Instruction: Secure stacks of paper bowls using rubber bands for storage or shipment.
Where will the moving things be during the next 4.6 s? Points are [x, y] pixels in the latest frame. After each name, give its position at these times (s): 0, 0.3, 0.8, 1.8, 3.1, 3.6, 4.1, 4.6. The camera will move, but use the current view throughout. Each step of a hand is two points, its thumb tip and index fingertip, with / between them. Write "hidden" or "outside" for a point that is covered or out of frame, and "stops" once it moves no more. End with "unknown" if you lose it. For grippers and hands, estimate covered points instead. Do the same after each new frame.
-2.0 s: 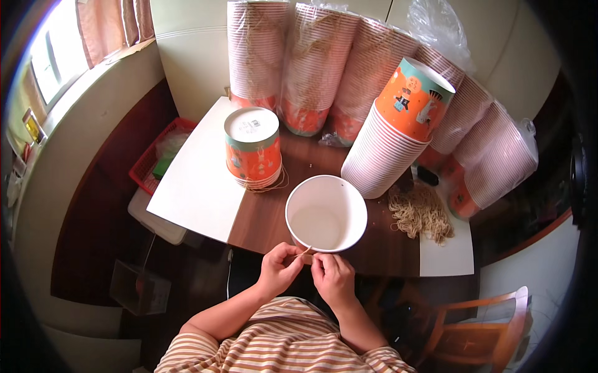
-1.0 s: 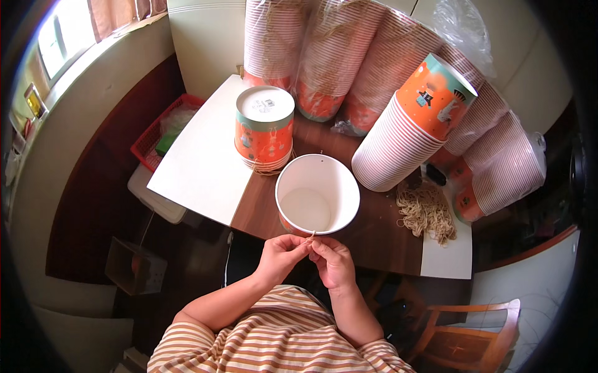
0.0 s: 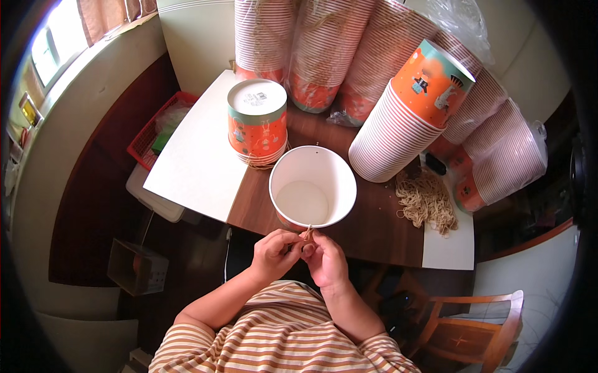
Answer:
beige string handle: [308, 235] [306, 234] [306, 234] [304, 235] [298, 231] stops
left hand: [298, 242]/[298, 238] [298, 241]/[297, 235] [300, 241]/[300, 234] [297, 243]/[296, 237] [295, 236]/[293, 237] [292, 239]/[294, 231] [289, 239]/[293, 231] [286, 242]/[286, 238]
right hand: [314, 233]/[307, 232] [315, 233]/[306, 233] [313, 239]/[308, 236] [313, 240]/[316, 236] [304, 231]/[298, 226] [302, 233]/[297, 229] stops

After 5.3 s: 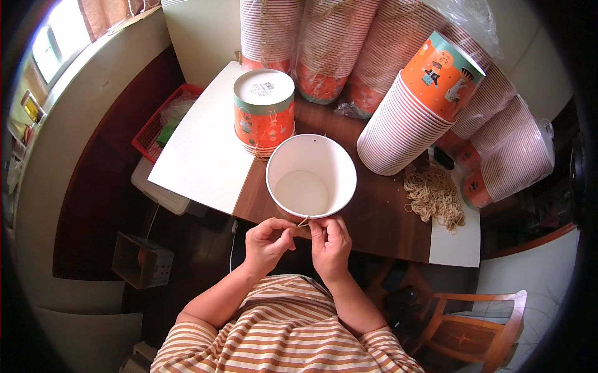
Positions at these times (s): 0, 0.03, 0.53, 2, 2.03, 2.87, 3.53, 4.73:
beige string handle: [303, 223] [303, 223] [303, 226] [300, 231] [300, 231] [320, 241] [314, 257] [327, 236]
left hand: [291, 230]/[293, 228] [291, 230]/[293, 228] [292, 235]/[295, 233] [297, 248]/[299, 247] [297, 248]/[299, 247] [277, 261]/[293, 272] [277, 264]/[278, 275] [290, 258]/[293, 264]
right hand: [311, 222]/[316, 222] [311, 221]/[316, 222] [309, 225]/[308, 226] [302, 208]/[298, 214] [302, 208]/[299, 214] [277, 283]/[276, 256] [320, 266]/[324, 245] [300, 262]/[300, 258]

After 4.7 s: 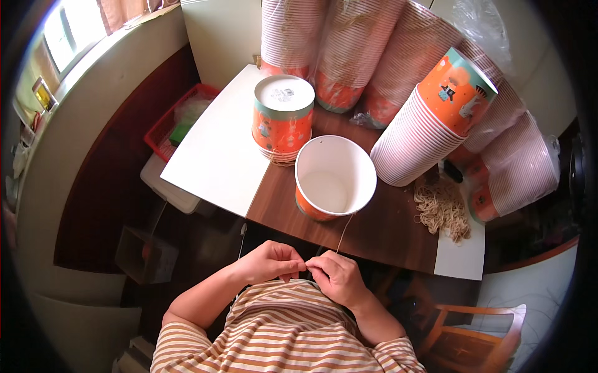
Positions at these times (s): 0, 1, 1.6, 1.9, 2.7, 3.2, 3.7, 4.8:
orange paper bucket with white inside: [335, 178] [337, 179] [355, 206] [355, 207] [354, 207] [354, 208] [356, 208] [365, 202]
beige string handle: [340, 242] [346, 227] [374, 209] [371, 205] [384, 212] [383, 213] [385, 214] [375, 208]
left hand: [302, 263]/[304, 269] [317, 170]/[313, 159] [317, 204]/[319, 196] [311, 202]/[313, 199] [311, 200]/[311, 195] [312, 202]/[312, 195] [313, 201]/[315, 194] [339, 229]/[341, 227]
right hand: [312, 267]/[312, 263] [330, 244]/[334, 244] [358, 209]/[359, 208] [336, 199]/[337, 199] [329, 194]/[330, 194] [329, 194]/[331, 195] [325, 196]/[326, 194] [351, 231]/[344, 226]

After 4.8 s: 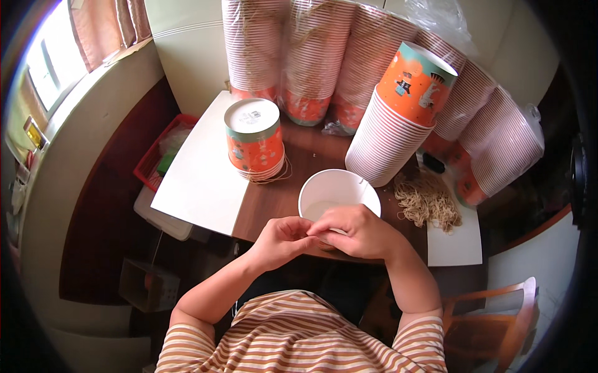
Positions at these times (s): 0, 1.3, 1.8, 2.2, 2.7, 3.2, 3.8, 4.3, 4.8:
orange paper bucket with white inside: [338, 207] [334, 212] [313, 201] [294, 198] stops
beige string handle: [346, 211] [329, 219] [310, 210] [292, 206] stops
left hand: [315, 236]/[317, 234] [298, 249]/[296, 245] [297, 249]/[293, 247] [289, 250]/[285, 247] stops
right hand: [324, 235]/[317, 231] [313, 260]/[315, 255] [309, 245]/[308, 241] [299, 246]/[292, 245] [304, 246]/[304, 240] [300, 247]/[301, 241] [296, 242]/[296, 239] [292, 247]/[288, 244] [296, 247]/[290, 245]

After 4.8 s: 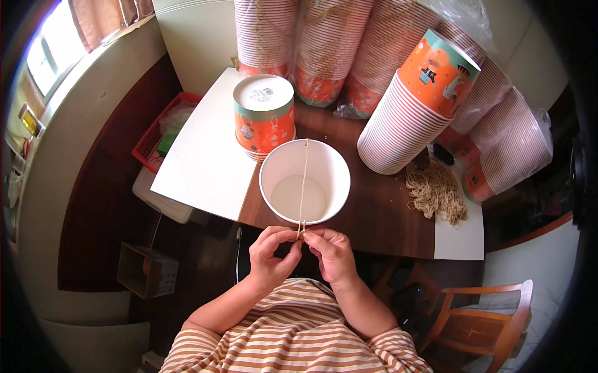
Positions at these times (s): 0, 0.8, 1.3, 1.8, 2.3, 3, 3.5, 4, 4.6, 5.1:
orange paper bucket with white inside: [305, 182] [305, 182] [304, 182] [305, 182] [290, 183] [286, 181] [288, 181] [290, 181] [280, 183] [284, 175]
beige string handle: [303, 189] [302, 189] [300, 189] [300, 191] [287, 197] [279, 194] [283, 197] [284, 197] [271, 211] [266, 197]
left hand: [298, 241]/[296, 234] [291, 240]/[293, 239] [291, 237]/[292, 234] [290, 235]/[294, 234] [290, 235]/[293, 233] [289, 238]/[291, 235] [291, 238]/[293, 237] [292, 240]/[292, 242] [284, 252]/[281, 252] [263, 240]/[260, 237]
right hand: [308, 235]/[302, 233] [304, 232]/[299, 232] [306, 233]/[301, 232] [305, 234]/[308, 230] [305, 227]/[310, 226] [298, 236]/[297, 234] [304, 235]/[299, 232] [298, 237]/[296, 235] [316, 219]/[311, 220] [377, 287]/[378, 284]

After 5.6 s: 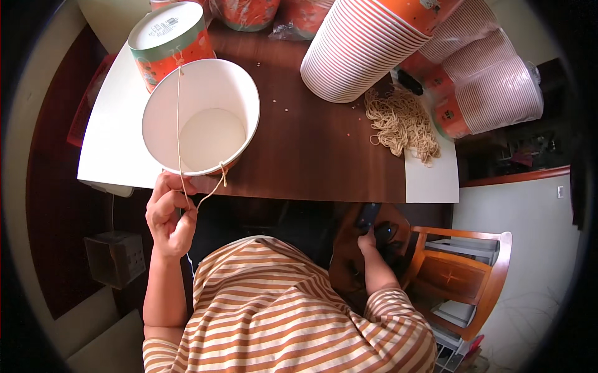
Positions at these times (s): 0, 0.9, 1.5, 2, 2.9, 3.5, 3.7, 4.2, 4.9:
orange paper bucket with white inside: [201, 118] [201, 116] [202, 116] [200, 115] [210, 112] [218, 112] [259, 124] [287, 132] [291, 129]
beige string handle: [179, 154] [178, 154] [181, 150] [176, 151] [190, 152] [196, 129] [226, 150] [259, 145] [263, 145]
left hand: [191, 216]/[185, 212] [189, 218]/[183, 212] [187, 214]/[184, 209] [192, 215]/[188, 210] [191, 214]/[190, 208] [184, 166]/[172, 154] [216, 155]/[201, 133] [240, 172]/[227, 147] [263, 200]/[267, 184]
right hand: [361, 238]/[371, 223] [366, 234]/[372, 225] [359, 245]/[368, 229] [360, 237]/[371, 220] [344, 214]/[344, 212] [268, 106]/[273, 81] [306, 136]/[316, 100] [333, 175]/[342, 155] [285, 195]/[277, 190]

